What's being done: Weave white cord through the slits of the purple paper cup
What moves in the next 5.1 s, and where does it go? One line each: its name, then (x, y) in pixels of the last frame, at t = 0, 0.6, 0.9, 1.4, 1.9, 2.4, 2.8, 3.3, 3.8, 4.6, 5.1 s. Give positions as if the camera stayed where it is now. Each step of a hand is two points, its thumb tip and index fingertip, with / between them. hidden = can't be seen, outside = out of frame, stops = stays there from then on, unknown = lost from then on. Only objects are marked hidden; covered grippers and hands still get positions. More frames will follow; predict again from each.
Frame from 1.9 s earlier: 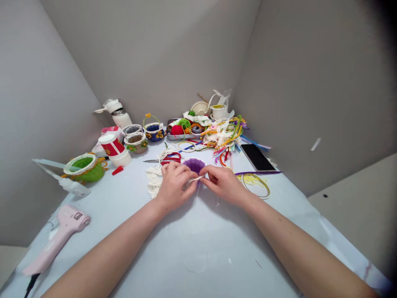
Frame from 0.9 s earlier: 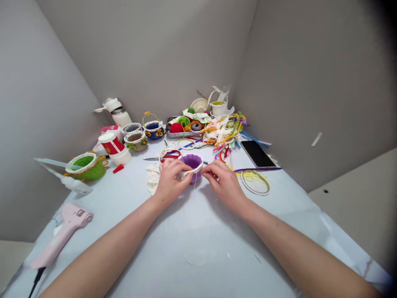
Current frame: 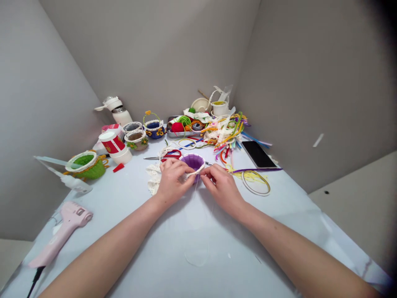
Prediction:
thin white string: (197, 184) (198, 188) (198, 183) (206, 153) (212, 148) (200, 157) (210, 154) (201, 173) (201, 173) (196, 167) (195, 170)
right hand: (203, 176)/(201, 177) (200, 176)/(207, 174) (196, 168)/(195, 172) (227, 98)/(223, 105) (220, 142)/(219, 137) (207, 144)/(208, 149) (223, 136)/(222, 136) (199, 177)/(199, 176) (200, 175)/(198, 175) (204, 162)/(202, 168) (201, 165)/(203, 174)

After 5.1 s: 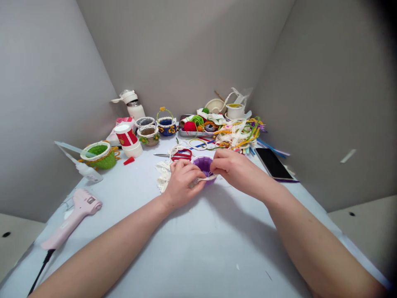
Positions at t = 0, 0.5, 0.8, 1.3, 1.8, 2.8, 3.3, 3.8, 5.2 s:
thin white string: (210, 172) (210, 172) (210, 173) (208, 173) (208, 176) (203, 180) (199, 195) (207, 200) (207, 190)
right hand: (216, 167)/(217, 177) (215, 167)/(217, 177) (215, 168)/(217, 177) (211, 166)/(211, 174) (209, 170)/(210, 178) (210, 180)/(205, 181) (182, 253)/(183, 260) (200, 235)/(205, 234) (219, 254)/(215, 244)

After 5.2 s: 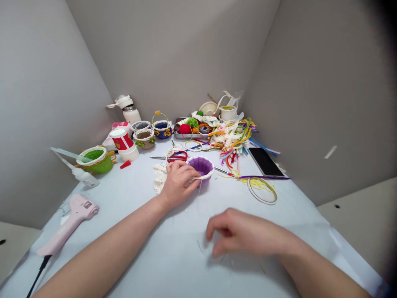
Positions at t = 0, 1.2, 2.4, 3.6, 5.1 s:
thin white string: (200, 189) (211, 186) (211, 186) (211, 186) (216, 179)
thick white braided cord: (202, 177) (200, 175) (208, 174) (207, 174) (205, 167)
left hand: (199, 179)/(200, 177) (197, 172)/(193, 182) (203, 176)/(203, 176) (204, 176)/(208, 172) (204, 168)/(204, 170)
right hand: (213, 250)/(210, 241) (213, 175)/(206, 174) (220, 174)/(211, 169) (213, 176)/(209, 175) (222, 177)/(222, 174)

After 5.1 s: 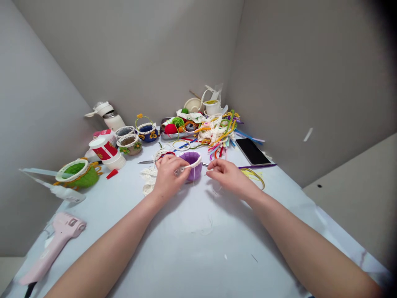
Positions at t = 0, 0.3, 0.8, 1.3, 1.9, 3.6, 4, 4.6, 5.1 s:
thin white string: (195, 178) (193, 178) (193, 181) (193, 182) (192, 187) (198, 162) (205, 151) (196, 156) (216, 142)
thick white braided cord: (190, 166) (189, 165) (190, 167) (191, 167) (194, 172) stops
left hand: (189, 167)/(190, 169) (187, 165)/(188, 166) (188, 168)/(189, 169) (189, 168)/(190, 169) (193, 174)/(192, 175) stops
right hand: (207, 174)/(208, 171) (210, 169)/(204, 167) (200, 169)/(200, 172) (200, 169)/(200, 172) (198, 178)/(200, 181) (215, 118)/(221, 122) (241, 102)/(241, 105) (212, 136)/(212, 140) (243, 123)/(241, 126)

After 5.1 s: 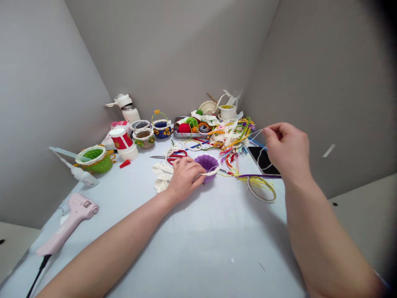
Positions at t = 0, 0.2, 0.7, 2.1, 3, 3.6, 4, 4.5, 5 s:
thin white string: (238, 146) (229, 159) (209, 175) (213, 170) (211, 171) (208, 172) (203, 173) (204, 186) (207, 188)
right hand: (266, 130)/(263, 133) (244, 149)/(242, 142) (211, 174)/(210, 175) (217, 163)/(211, 168) (212, 165)/(209, 171) (210, 167)/(205, 171) (205, 176)/(203, 178) outside (184, 287)/(187, 286)

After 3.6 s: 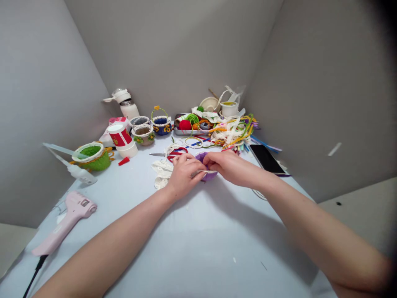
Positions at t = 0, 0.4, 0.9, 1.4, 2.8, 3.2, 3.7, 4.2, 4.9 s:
thin white string: (210, 171) (205, 171) (206, 185) (210, 187) (206, 185) stops
left hand: (206, 172)/(206, 172) (203, 170)/(206, 170) (207, 171)/(206, 172) (207, 171)/(206, 171) (206, 172)/(207, 171) (200, 168)/(196, 164) (200, 168)/(199, 165) (205, 173)/(206, 170) (204, 171)/(211, 169)
right hand: (212, 165)/(206, 169) (207, 175)/(204, 177) outside (187, 294)/(189, 290) (214, 174)/(211, 169) stops

